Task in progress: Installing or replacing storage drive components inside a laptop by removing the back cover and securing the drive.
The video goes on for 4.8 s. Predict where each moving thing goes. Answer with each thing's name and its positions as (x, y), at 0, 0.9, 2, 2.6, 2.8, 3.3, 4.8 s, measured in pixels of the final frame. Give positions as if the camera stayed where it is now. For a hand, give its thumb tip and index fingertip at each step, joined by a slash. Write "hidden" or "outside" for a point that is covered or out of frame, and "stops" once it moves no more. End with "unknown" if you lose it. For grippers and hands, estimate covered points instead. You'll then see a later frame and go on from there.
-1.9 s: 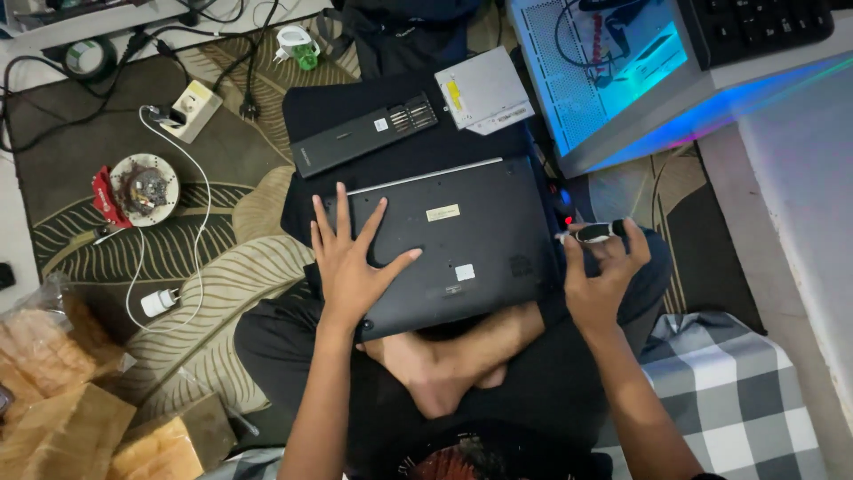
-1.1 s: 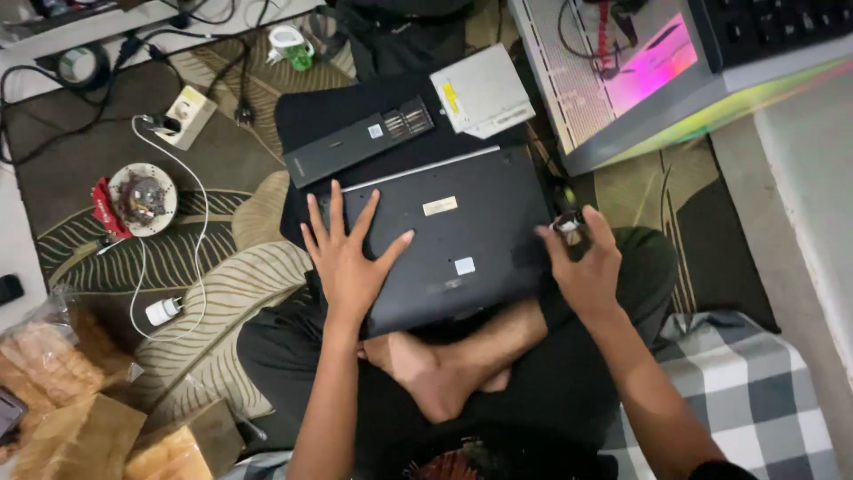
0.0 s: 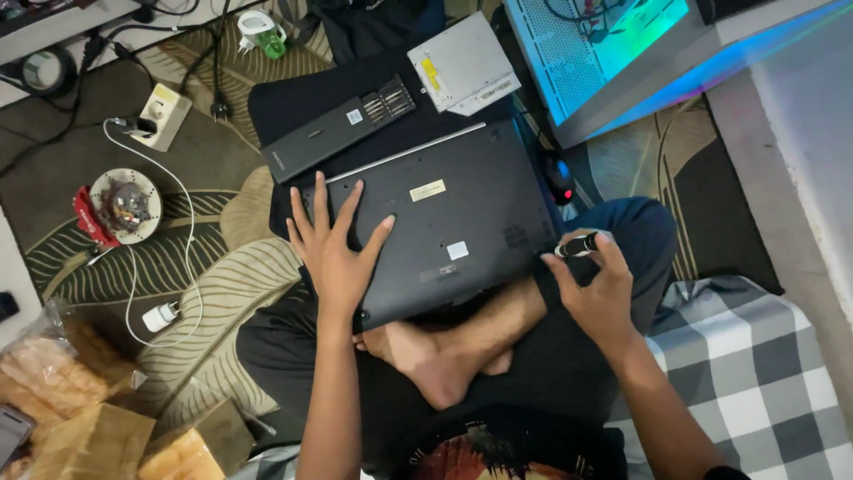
black and silver screwdriver: (576, 245) (520, 272) (446, 283) (447, 273) (471, 230) (442, 238) (336, 316)
left hand: (395, 219)/(364, 185) (387, 218)/(358, 186) (376, 214)/(354, 185) (375, 216)/(352, 187) (373, 216)/(353, 188) (356, 230)/(332, 192) (330, 296)/(317, 193)
right hand: (549, 255)/(603, 225) (503, 277)/(535, 269) (434, 294)/(458, 271) (436, 286)/(465, 273) (458, 243)/(501, 213) (430, 247)/(446, 224) (341, 328)/(338, 317)

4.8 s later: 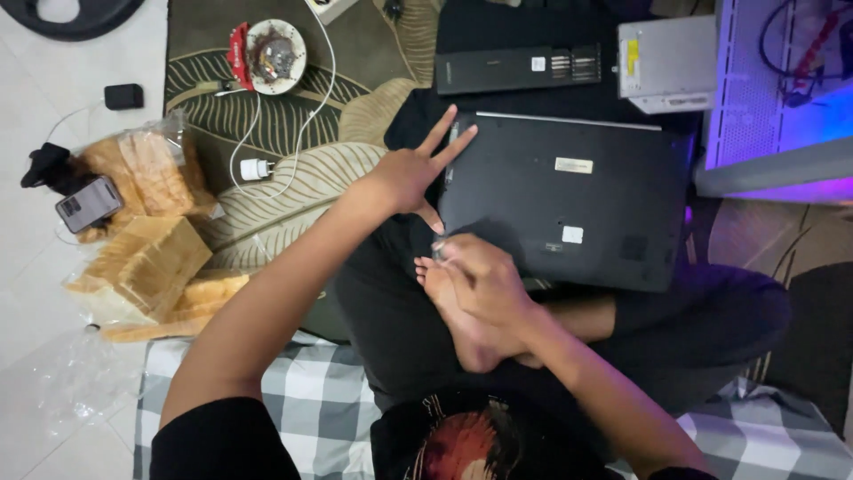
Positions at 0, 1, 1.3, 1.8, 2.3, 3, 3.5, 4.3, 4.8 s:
black and silver screwdriver: (441, 248) (436, 182) (495, 119) (463, 88) (466, 90) (503, 113) (499, 120) (604, 119) (794, 114)
left hand: (430, 231)/(470, 131) (430, 230)/(467, 132) (433, 230)/(466, 135) (427, 234)/(470, 132) (423, 234)/(467, 135) (438, 194)/(476, 131) (434, 182)/(473, 134) (428, 234)/(475, 132) (428, 233)/(478, 131)
right hand: (441, 262)/(442, 250) (439, 192)/(430, 169) (473, 144)/(529, 100) (458, 111)/(476, 61) (461, 110)/(475, 70) (484, 128)/(506, 85) (494, 136)/(509, 101) (591, 135)/(627, 99) (734, 134)/outside

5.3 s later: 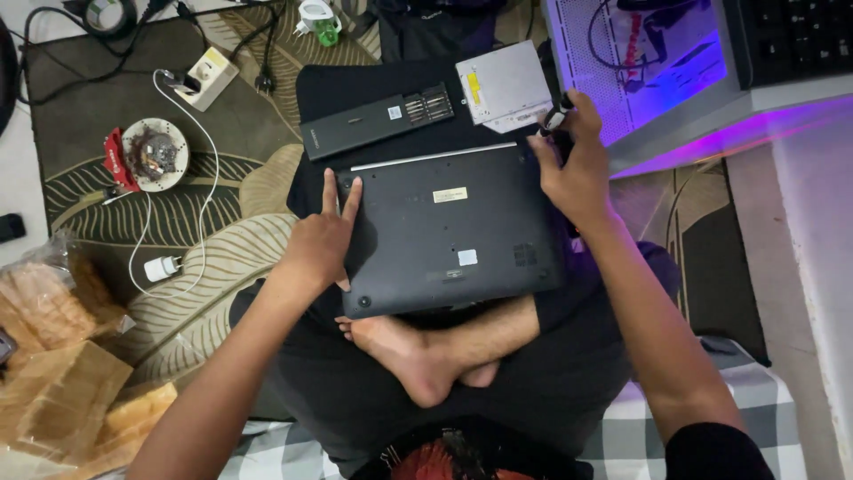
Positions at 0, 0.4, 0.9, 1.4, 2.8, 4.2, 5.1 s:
black and silver screwdriver: (554, 116) (605, 147) (576, 218) (577, 223) (517, 274) (572, 318) (567, 318)
black laptop back cover: (452, 229) (452, 229) (452, 229) (452, 229) (447, 232) (181, 184) (292, 164)
left hand: (335, 283)/(353, 181) (338, 285)/(353, 180) (341, 285)/(357, 179) (341, 286)/(354, 178) (338, 228)/(342, 230) (242, 269)/(210, 259) (300, 251)/(306, 246)
right hand: (533, 140)/(578, 90) (578, 164)/(666, 125) (548, 228)/(599, 199) (553, 238)/(608, 208) (496, 249)/(498, 237) (556, 298)/(571, 286) (555, 296)/(566, 283)

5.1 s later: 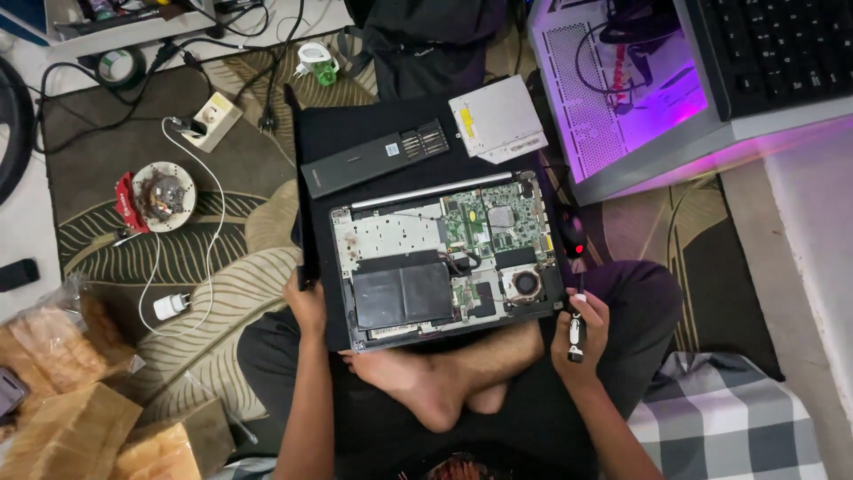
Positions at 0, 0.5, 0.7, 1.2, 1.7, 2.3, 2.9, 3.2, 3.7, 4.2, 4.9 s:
left hand: (311, 273)/(316, 268) (319, 298)/(297, 252) (266, 322)/(249, 297) (465, 242)/(474, 221) (491, 223)/(476, 221) (443, 211)/(433, 211) (448, 263)/(455, 239) (496, 260)/(519, 242) (489, 251)/(494, 231) (487, 250)/(486, 234) (477, 245)/(481, 241)

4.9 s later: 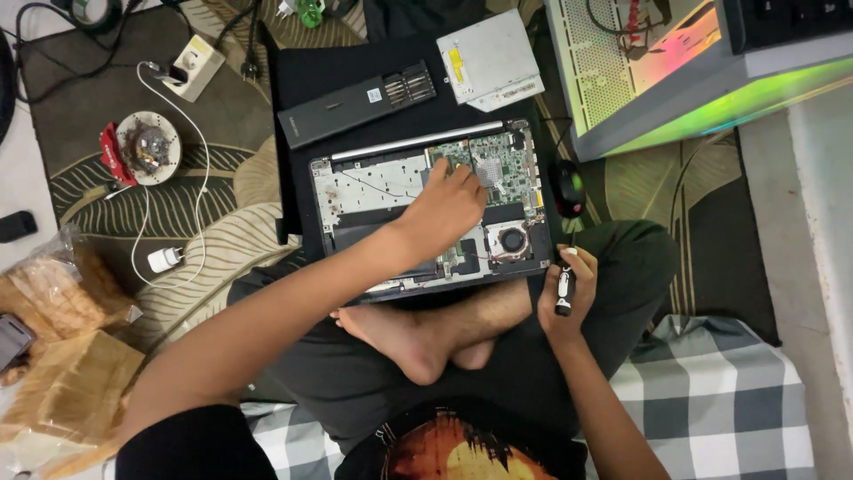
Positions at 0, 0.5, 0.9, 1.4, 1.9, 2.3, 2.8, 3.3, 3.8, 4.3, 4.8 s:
black and silver screwdriver: (565, 285) (565, 286) (563, 286) (562, 285) (564, 285) (580, 286) (625, 284) (463, 214) (458, 219) (469, 223) (483, 215)
flat black laptop battery: (363, 237) (363, 237) (363, 237) (363, 237) (363, 237) (363, 237) (363, 237) (363, 237) (363, 237) (386, 239) (366, 219)
thin black wire: (376, 188) (376, 188) (368, 191) hidden hidden hidden hidden hidden (281, 196) stops
left hand: (468, 203)/(472, 198) (474, 214)/(474, 197) (474, 214)/(472, 201) (423, 197)/(428, 190) (151, 180)/(161, 167) (209, 247)/(219, 242) (262, 239)/(255, 240) (408, 221)/(406, 195) (412, 218)/(409, 192) (407, 216)/(405, 198) (384, 194)/(383, 193)
right hand: (552, 264)/(562, 252) (553, 264)/(562, 252) (552, 263)/(561, 252) (554, 263)/(561, 252) (554, 268)/(562, 255) (573, 260)/(580, 251) (599, 249)/(592, 255) (460, 215)/(460, 204) (456, 205)/(459, 204) (459, 208)/(464, 200) (472, 195)/(473, 188)

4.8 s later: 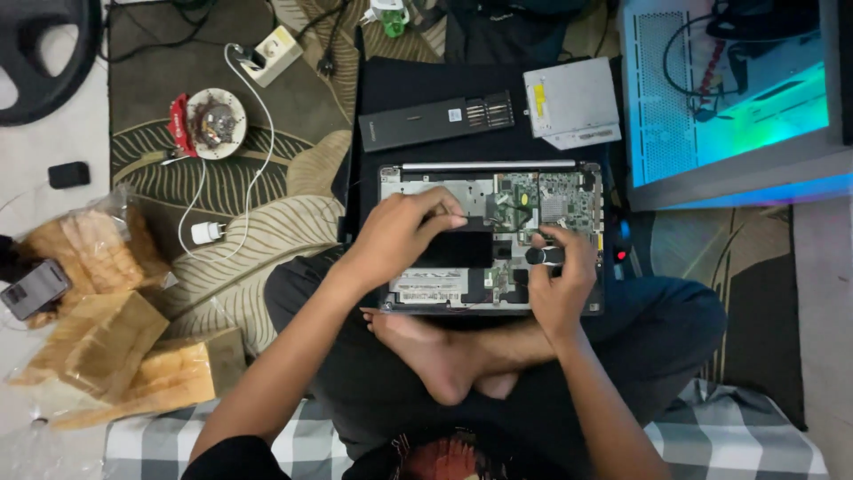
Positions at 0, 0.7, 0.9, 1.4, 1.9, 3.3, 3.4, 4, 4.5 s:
black and silver screwdriver: (544, 256) (551, 256) (548, 257) (541, 258) (575, 257) (662, 268) (661, 267) (633, 280) (642, 280)
flat black laptop battery: (446, 247) (452, 26) (519, 6) (569, 104) (569, 112) stops
left hand: (457, 221)/(456, 219) outside outside (536, 78)/(532, 54) (553, 153)/(554, 121) (455, 277)/(475, 273) stops
right hand: (536, 235)/(540, 229) (539, 243)/(548, 236) (540, 250)/(545, 237) (539, 262)/(543, 238) (559, 248)/(574, 241) (641, 271)/(711, 262) (641, 271)/(710, 260) (599, 276)/(660, 272) (612, 277)/(673, 275)

